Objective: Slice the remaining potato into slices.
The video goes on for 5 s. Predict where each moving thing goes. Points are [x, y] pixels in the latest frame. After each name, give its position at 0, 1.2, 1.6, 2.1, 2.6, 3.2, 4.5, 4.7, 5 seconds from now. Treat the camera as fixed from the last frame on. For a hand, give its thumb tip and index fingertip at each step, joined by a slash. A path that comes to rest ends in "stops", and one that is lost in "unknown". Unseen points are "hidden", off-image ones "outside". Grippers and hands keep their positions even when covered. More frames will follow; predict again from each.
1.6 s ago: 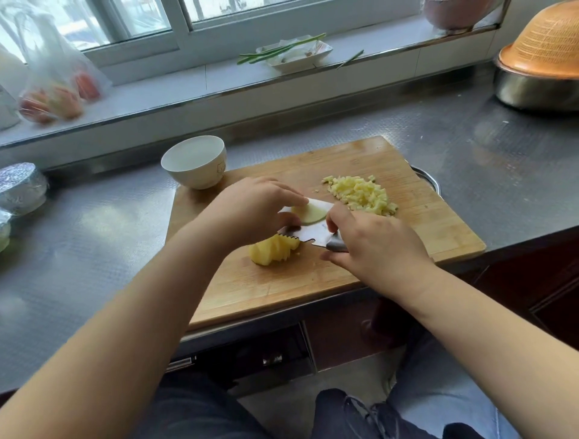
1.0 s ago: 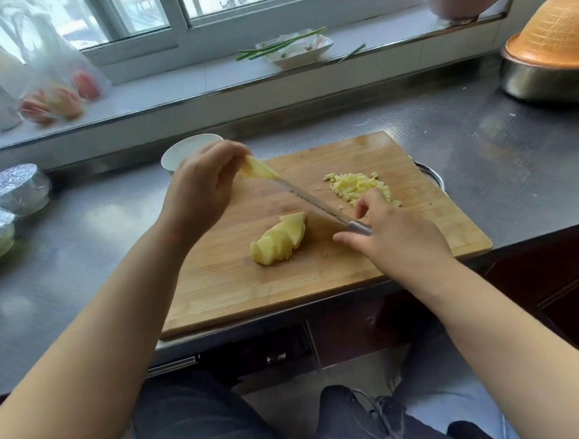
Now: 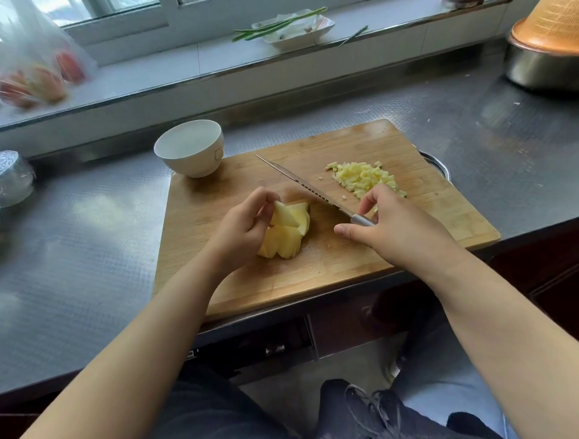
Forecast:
steel cleaver: [324, 197] [323, 198] [331, 184] [329, 187] [335, 182] [343, 168] [321, 210] [321, 211] [334, 207]
single potato slice: [284, 215] [284, 237] [288, 240] hidden hidden hidden hidden hidden hidden
stack of rounded potato slices: [299, 217] [299, 217] [294, 223] [294, 223] [299, 222] [291, 204] [242, 188] stops
bunch of potato slices and strips: [280, 242] [273, 253] [278, 251] [289, 245] [289, 241] [250, 248] [294, 239] [294, 241] [304, 237]
left hand: [271, 206]/[282, 208] [276, 215]/[282, 220] [284, 212]/[286, 231] [292, 229]/[276, 236] [306, 266]/[309, 191] [305, 208]/[297, 193] [310, 252]/[285, 205] [300, 264]/[304, 222] [325, 248]/[302, 225]
right hand: [333, 223]/[361, 212] [331, 221]/[361, 209] [339, 202]/[359, 199] [337, 203]/[357, 198] [346, 198]/[364, 192] [356, 185]/[370, 179] [331, 221]/[338, 204] [332, 223]/[337, 207] [344, 214]/[347, 201]

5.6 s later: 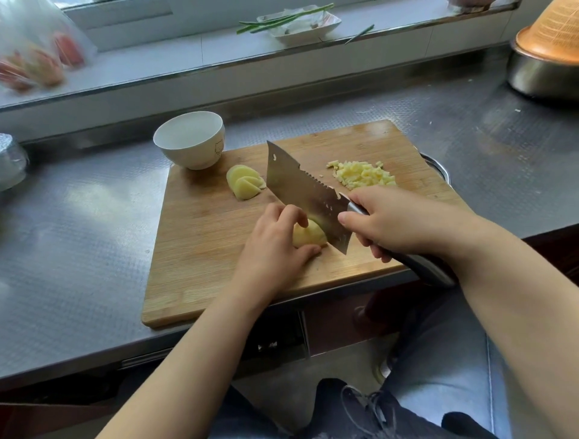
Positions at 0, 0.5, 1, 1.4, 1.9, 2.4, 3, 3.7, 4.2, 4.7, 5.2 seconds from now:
steel cleaver: [319, 201] [320, 202] [320, 201] [318, 191] [315, 205] [320, 196] [313, 207] [314, 199] [315, 207] [311, 191] [302, 207]
left hand: [319, 246]/[305, 225] [324, 240]/[308, 222] [311, 227]/[308, 224] [310, 225]/[310, 223] [307, 226]/[307, 225] [304, 227]/[307, 226] [303, 227]/[305, 228] [303, 229]/[303, 229] [303, 232]/[304, 232] [298, 230]/[300, 233] [299, 231]/[300, 231]
right hand: [339, 211]/[346, 223] [350, 211]/[342, 211] [351, 220]/[350, 225] [349, 209]/[352, 207] [350, 225]/[352, 229] [355, 214]/[361, 214] [348, 227]/[353, 231] [350, 214]/[356, 217] [342, 232]/[353, 238] [345, 208]/[350, 211] [331, 228]/[343, 232]

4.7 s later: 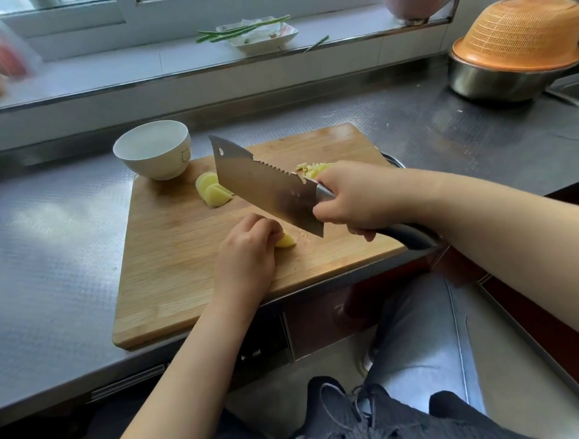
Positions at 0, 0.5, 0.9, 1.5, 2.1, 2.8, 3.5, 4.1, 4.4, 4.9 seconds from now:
steel cleaver: [283, 192] [275, 208] [285, 203] [275, 209] [280, 200] [273, 211] [277, 201] [286, 242] [287, 245] [283, 254]
bunch of potato slices and strips: [284, 240] [283, 242] [283, 241] [281, 243] [279, 242] [276, 243] [283, 236] [291, 223] [296, 227] [299, 228]
left hand: [273, 232]/[275, 235] [274, 233]/[275, 233] [272, 235]/[272, 238] [267, 238]/[271, 238] [264, 239]/[269, 241] [264, 239]/[269, 239] [263, 227]/[263, 225] [291, 228]/[289, 218] [289, 232]/[288, 225] [288, 235]/[289, 232]
right hand: [316, 206]/[321, 208] [305, 227]/[316, 230] [322, 227]/[326, 226] [308, 223]/[315, 230] [313, 223]/[319, 223] [305, 228]/[309, 235] [298, 221]/[315, 221] [290, 242]/[312, 220] [291, 247]/[312, 225] [287, 261]/[311, 240]

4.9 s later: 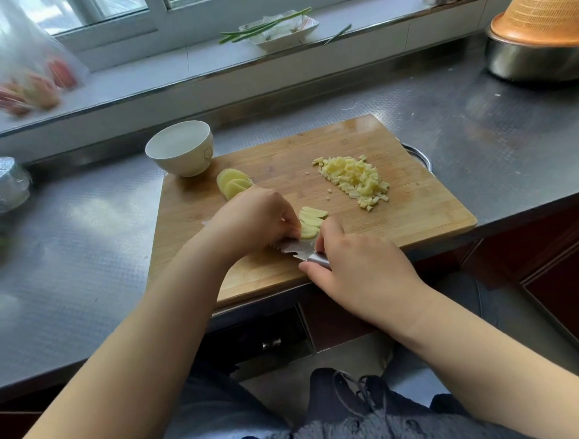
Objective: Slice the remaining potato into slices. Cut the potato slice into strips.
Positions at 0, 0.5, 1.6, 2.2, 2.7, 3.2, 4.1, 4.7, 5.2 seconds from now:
steel cleaver: [289, 247] [268, 263] [352, 178] [339, 182] [324, 193] [316, 191] [311, 186] [304, 199] [310, 192]
bunch of potato slices and strips: [309, 222] [306, 226] [315, 223] [298, 214] [285, 227] [289, 222] [292, 222] [292, 224] [290, 228]
left hand: [299, 229]/[300, 226] [301, 230]/[308, 216] [328, 239]/[333, 196] [312, 206]/[287, 201] [299, 252]/[272, 202] [306, 229]/[283, 194] [300, 222]/[296, 217] [298, 219]/[293, 216] [301, 230]/[295, 223]
right hand: [293, 254]/[318, 234] [271, 284]/[293, 256] [366, 180]/[379, 190] [354, 179]/[367, 191] [336, 182]/[344, 196] [331, 184]/[340, 207] [339, 205]/[345, 210] [331, 211]/[335, 218] [339, 210]/[346, 219]

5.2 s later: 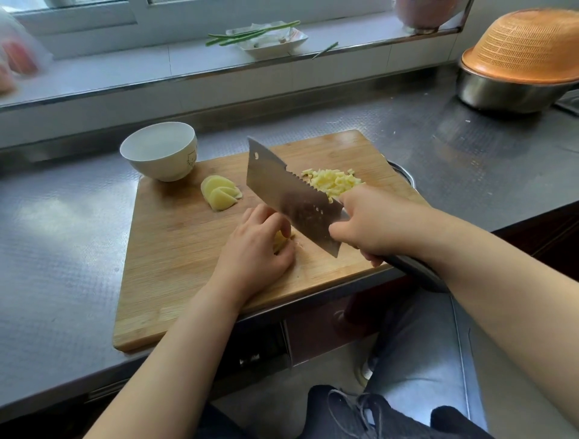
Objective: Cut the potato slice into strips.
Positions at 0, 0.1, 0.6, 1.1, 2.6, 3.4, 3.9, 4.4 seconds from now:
steel cleaver: [308, 205] [302, 210] [310, 210] [293, 214] [293, 211] [296, 210] [276, 223] [287, 218]
bunch of potato slices and strips: [281, 240] [280, 240] [278, 240] [271, 247] [270, 243] [266, 245] [271, 252] [261, 254]
left hand: [293, 243]/[287, 236] [292, 243]/[286, 236] [290, 240]/[286, 236] [284, 245]/[280, 241] [275, 245]/[270, 243] [269, 246]/[266, 245] [268, 247]/[263, 247] [270, 266]/[260, 247]
right hand: [336, 225]/[344, 233] [331, 227]/[339, 232] [334, 232]/[341, 237] [325, 227]/[331, 236] [323, 230]/[335, 242] [321, 230]/[330, 237] [305, 238]/[312, 251] [315, 238]/[322, 245]

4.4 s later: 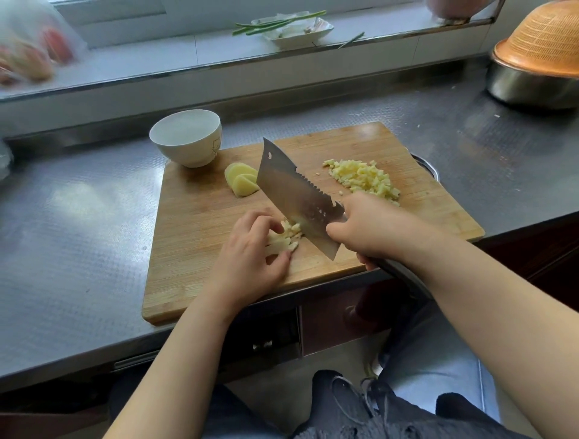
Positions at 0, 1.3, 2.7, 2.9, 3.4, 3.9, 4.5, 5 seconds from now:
steel cleaver: [310, 205] [299, 204] [284, 212] [299, 205] [285, 218] [290, 209] [276, 216] [272, 223]
bunch of potato slices and strips: [282, 239] [277, 239] [280, 244] [279, 244] [276, 249] [267, 252] [264, 254] [261, 258]
left hand: [290, 251]/[282, 233] [285, 240]/[274, 234] [279, 246]/[275, 241] [277, 247]/[273, 243] [274, 248]/[272, 246] [273, 248]/[269, 247] [270, 249]/[268, 249] [268, 252]/[263, 252]
right hand: [337, 225]/[343, 233] [328, 220]/[339, 231] [313, 226]/[322, 235] [321, 222]/[326, 226] [318, 230]/[325, 239] [316, 224]/[324, 230] [301, 230]/[310, 237] [297, 234]/[309, 247]

